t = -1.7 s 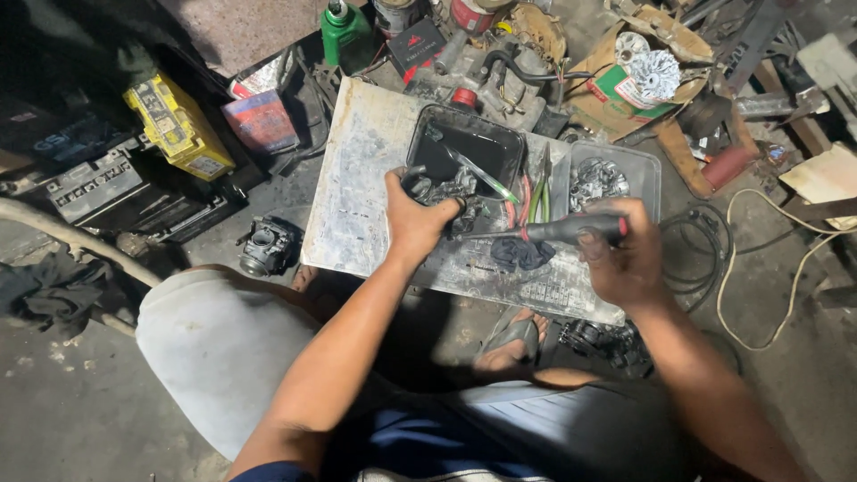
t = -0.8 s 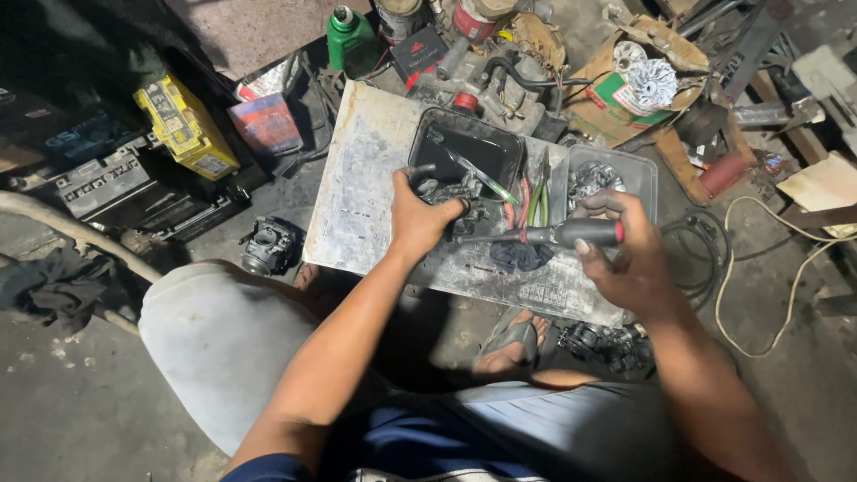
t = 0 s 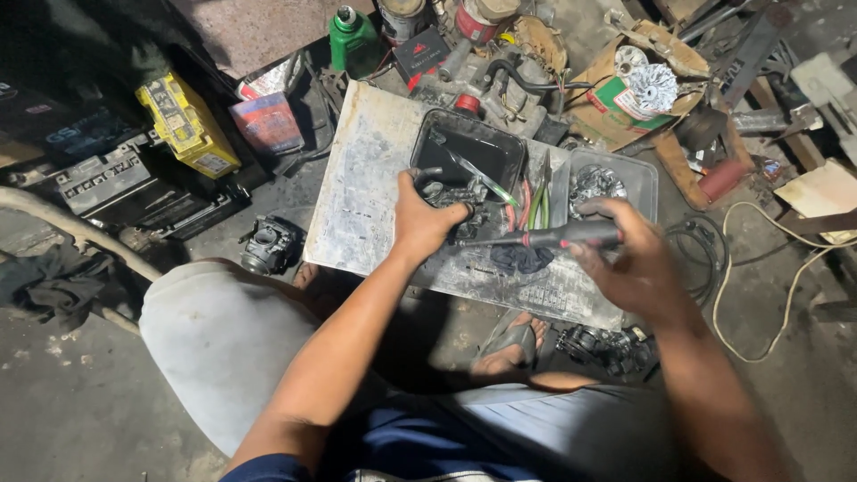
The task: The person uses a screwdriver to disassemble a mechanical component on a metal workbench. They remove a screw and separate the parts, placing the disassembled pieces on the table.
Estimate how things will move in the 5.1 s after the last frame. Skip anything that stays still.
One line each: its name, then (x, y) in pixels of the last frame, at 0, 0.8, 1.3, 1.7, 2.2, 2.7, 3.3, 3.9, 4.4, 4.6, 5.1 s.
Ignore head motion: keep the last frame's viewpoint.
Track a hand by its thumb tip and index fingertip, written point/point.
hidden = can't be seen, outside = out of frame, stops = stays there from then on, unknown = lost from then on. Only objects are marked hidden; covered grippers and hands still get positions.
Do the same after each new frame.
right hand: (571, 253)/(580, 216) (582, 253)/(588, 231) (575, 249)/(588, 224) (573, 258)/(582, 229) (589, 238)/(595, 207) (585, 248)/(601, 213) (580, 251)/(593, 223) (570, 261)/(591, 223) (571, 259)/(588, 219) (572, 254)/(588, 215) (578, 252)/(593, 212)

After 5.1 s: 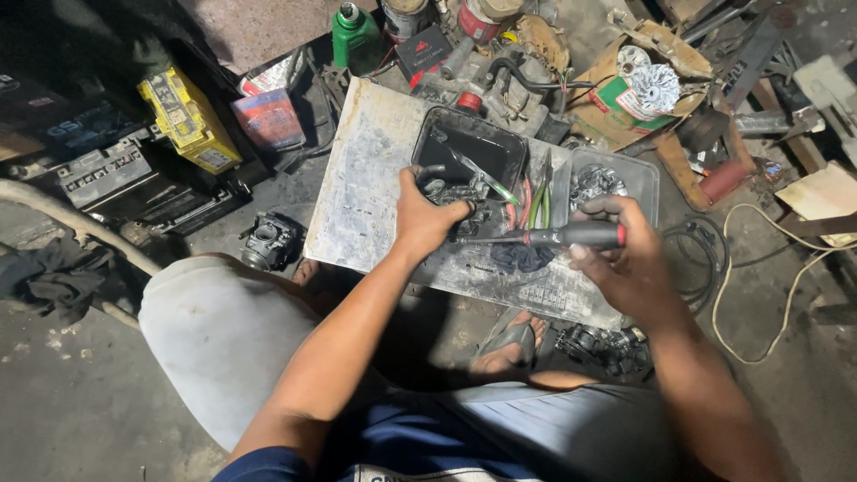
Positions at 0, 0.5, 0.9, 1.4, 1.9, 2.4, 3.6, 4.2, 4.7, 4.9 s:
red and black screwdriver: (560, 236) (559, 237) (558, 237) (559, 232) (558, 240) (555, 239) (528, 223) (492, 218) stops
left hand: (471, 203)/(432, 171) (469, 201)/(430, 171) (468, 199)/(430, 171) (469, 200)/(431, 171) (470, 198)/(430, 169) (469, 198)/(430, 168) (466, 192)/(423, 167) (465, 189)/(420, 165) (465, 192)/(420, 168) (459, 192)/(413, 173)
right hand: (578, 250)/(593, 210) (569, 258)/(593, 207) (563, 261)/(588, 204) (526, 242)/(532, 217) (523, 253)/(533, 217) (523, 254)/(534, 206) (491, 239)/(497, 226) (457, 240)/(468, 235) (467, 236)/(474, 232) (465, 240)/(472, 234)

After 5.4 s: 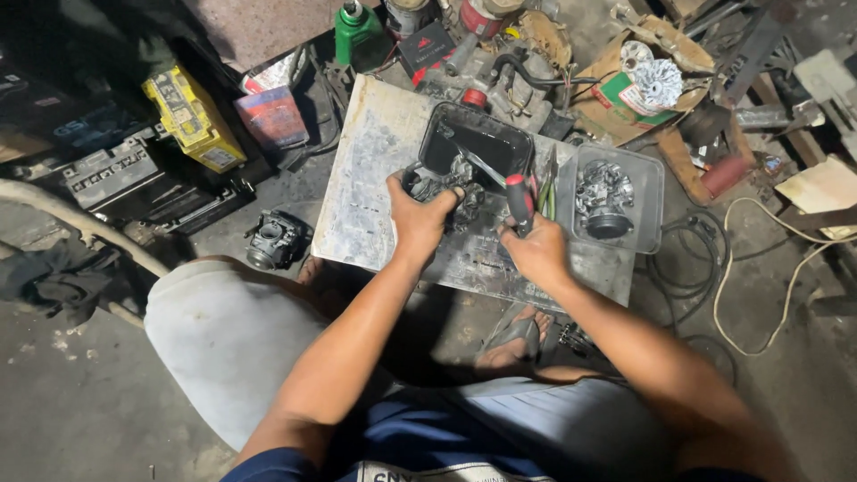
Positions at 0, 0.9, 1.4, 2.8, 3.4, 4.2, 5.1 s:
red and black screwdriver: (520, 208) (503, 225) (524, 219) (534, 199) (523, 199) (543, 192) (545, 194)
carburetor body with black hose: (439, 186) (437, 184) (442, 188) (472, 213) (476, 217) (478, 215) (482, 213)
left hand: (459, 189)/(414, 174) (457, 189)/(413, 175) (463, 191)/(420, 171) (489, 228)/(450, 189) (481, 253)/(454, 191) (485, 245)/(458, 180) (462, 248)/(454, 185)
right hand: (500, 237)/(508, 231) (493, 245)/(498, 235) (498, 230)/(500, 226) (501, 226)/(515, 217) (486, 217)/(499, 215) (516, 211)/(526, 212) (518, 215)/(528, 219)

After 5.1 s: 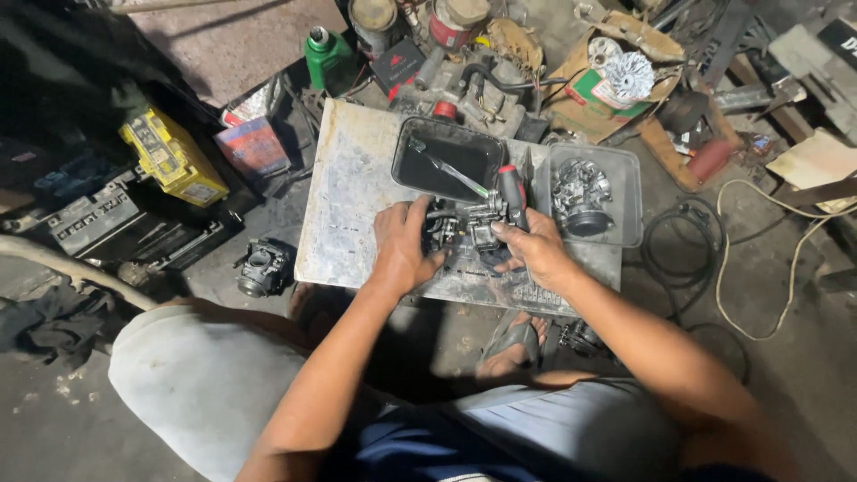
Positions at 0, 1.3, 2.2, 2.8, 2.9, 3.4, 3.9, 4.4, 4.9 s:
red and black screwdriver: (514, 199) (525, 188) (497, 233) (494, 248) (491, 259) (510, 214) (508, 215) (531, 213) (527, 214)
carburetor body with black hose: (457, 224) (455, 218) (434, 219) stops
left hand: (444, 259)/(428, 198) (479, 215)/(476, 201) (474, 232)/(476, 228) (468, 238)/(476, 237) (461, 234)/(467, 233) (455, 222)/(458, 221) (455, 220)/(459, 216) (460, 221)/(466, 214) (469, 225)/(474, 220)
right hand: (488, 222)/(500, 225) (492, 207)/(505, 216) (500, 237)/(489, 220) (503, 247)/(486, 232) (509, 254)/(490, 239) (493, 242)/(499, 244) (502, 246)/(501, 239) (491, 247)/(504, 204) (489, 253)/(514, 207)

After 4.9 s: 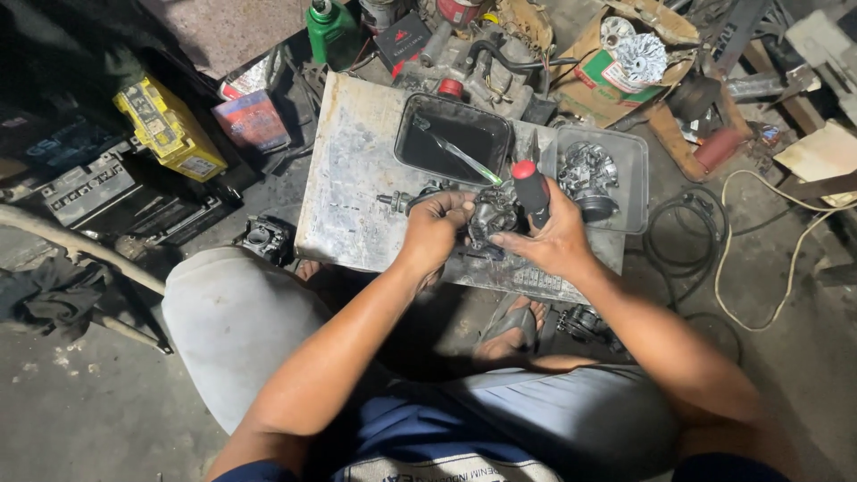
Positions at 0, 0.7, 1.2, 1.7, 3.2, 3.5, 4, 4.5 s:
red and black screwdriver: (532, 195) (536, 194) (521, 203) (538, 187) (483, 218) (478, 215) (507, 191) (554, 164)
carburetor body with black hose: (441, 201) (437, 207) (423, 200) (402, 192) stops
metal carburetor float bowl: (493, 218) (499, 218) (494, 226) (503, 211) (465, 241) stops
left hand: (472, 206)/(477, 200) (442, 234)/(445, 179) (426, 238)/(424, 165) (408, 203)/(416, 164) (458, 278)/(447, 223) (451, 277)/(442, 222) (453, 274)/(441, 218) (470, 269)/(444, 217)
right hand: (492, 235)/(518, 189) (502, 232)/(527, 191) (494, 245)/(514, 200) (507, 229)/(531, 187) (462, 259)/(485, 210) (463, 255)/(482, 217) (496, 211)/(501, 195) (545, 189)/(536, 170)

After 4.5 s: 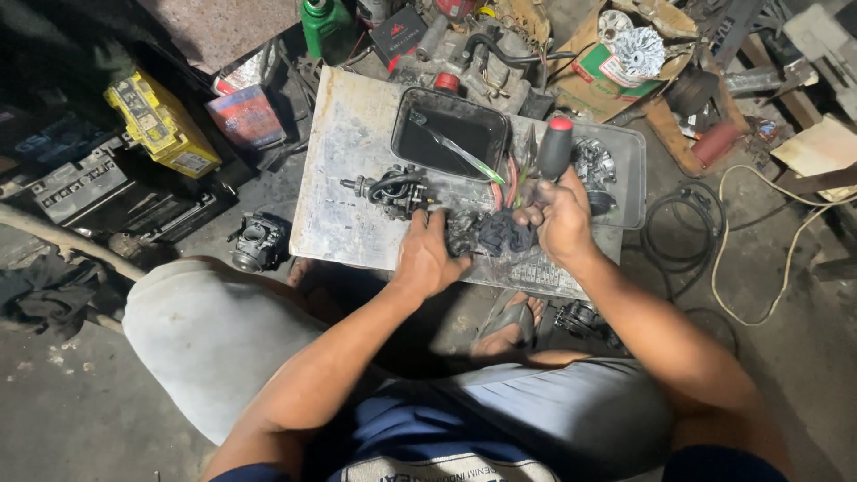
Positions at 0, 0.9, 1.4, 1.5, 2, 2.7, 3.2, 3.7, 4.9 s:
red and black screwdriver: (552, 158) (623, 138) (610, 136) (607, 140) (600, 148) (596, 150) (593, 160) (582, 162) (577, 202)
metal carburetor float bowl: (461, 232) (485, 211) (482, 209) (482, 212) (486, 219) (484, 220) (484, 219) (472, 212) (465, 215)
left hand: (467, 265)/(441, 213) (510, 241)/(488, 196) (507, 241)/(482, 192) (507, 244)/(478, 194) (513, 251)/(489, 193) (516, 251)/(486, 200) (511, 246)/(486, 199) (501, 240)/(471, 192) (483, 235)/(458, 183)
right hand: (542, 183)/(534, 164) (698, 119)/(605, 135) (649, 135)/(577, 147) (650, 136)/(577, 151) (629, 149)/(565, 163) (624, 150)/(562, 165) (615, 165)/(554, 174) (521, 169)/(627, 100) (681, 194)/(648, 197)

